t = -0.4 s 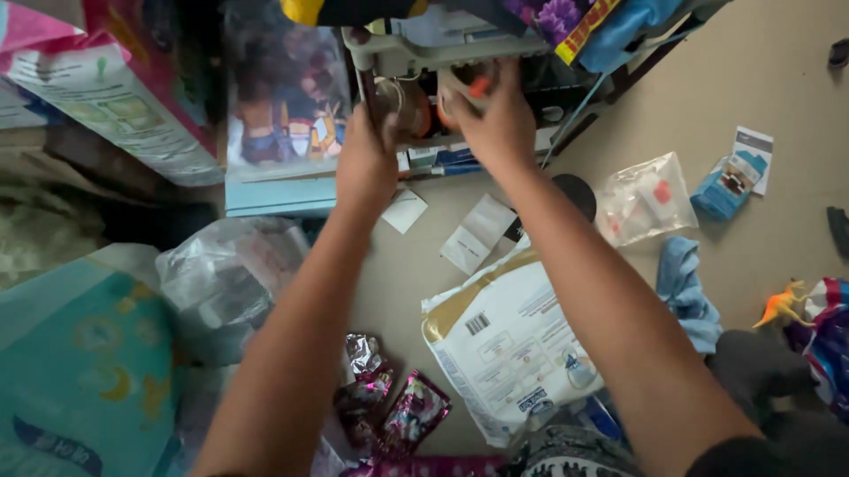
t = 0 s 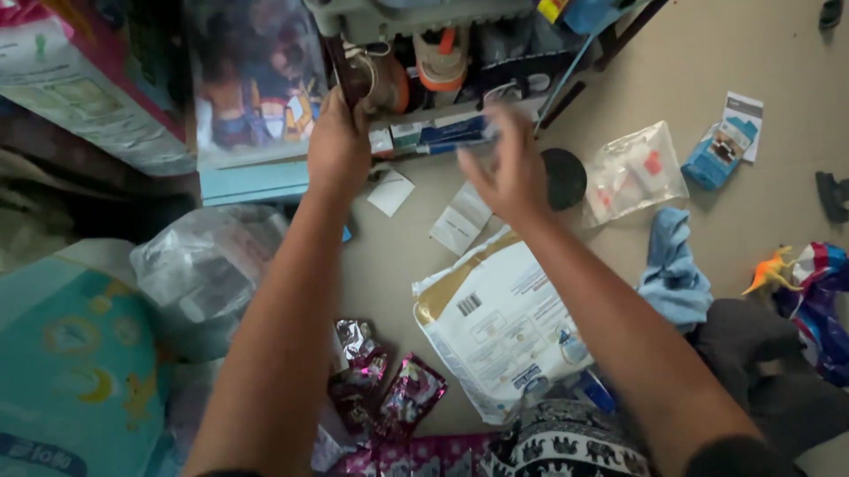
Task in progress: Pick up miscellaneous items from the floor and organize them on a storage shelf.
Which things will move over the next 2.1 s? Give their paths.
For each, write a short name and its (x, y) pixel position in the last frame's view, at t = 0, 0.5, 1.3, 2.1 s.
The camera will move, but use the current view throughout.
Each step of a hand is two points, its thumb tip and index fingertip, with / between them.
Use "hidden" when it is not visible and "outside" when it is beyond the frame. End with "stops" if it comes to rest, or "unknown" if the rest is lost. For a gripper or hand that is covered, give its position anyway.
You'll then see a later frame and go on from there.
white and gold plastic package: (501, 325) (504, 369) (505, 395) (505, 395)
white folded paper slip: (463, 217) (463, 217) (398, 314) (451, 310)
left hand: (362, 102)/(355, 86) (442, 310)/(442, 295) (390, 287)/(380, 267) (431, 248)/(428, 252)
right hand: (459, 159)/(489, 110) (513, 288)/(528, 282) (426, 259)/(421, 242) (445, 255)/(447, 238)

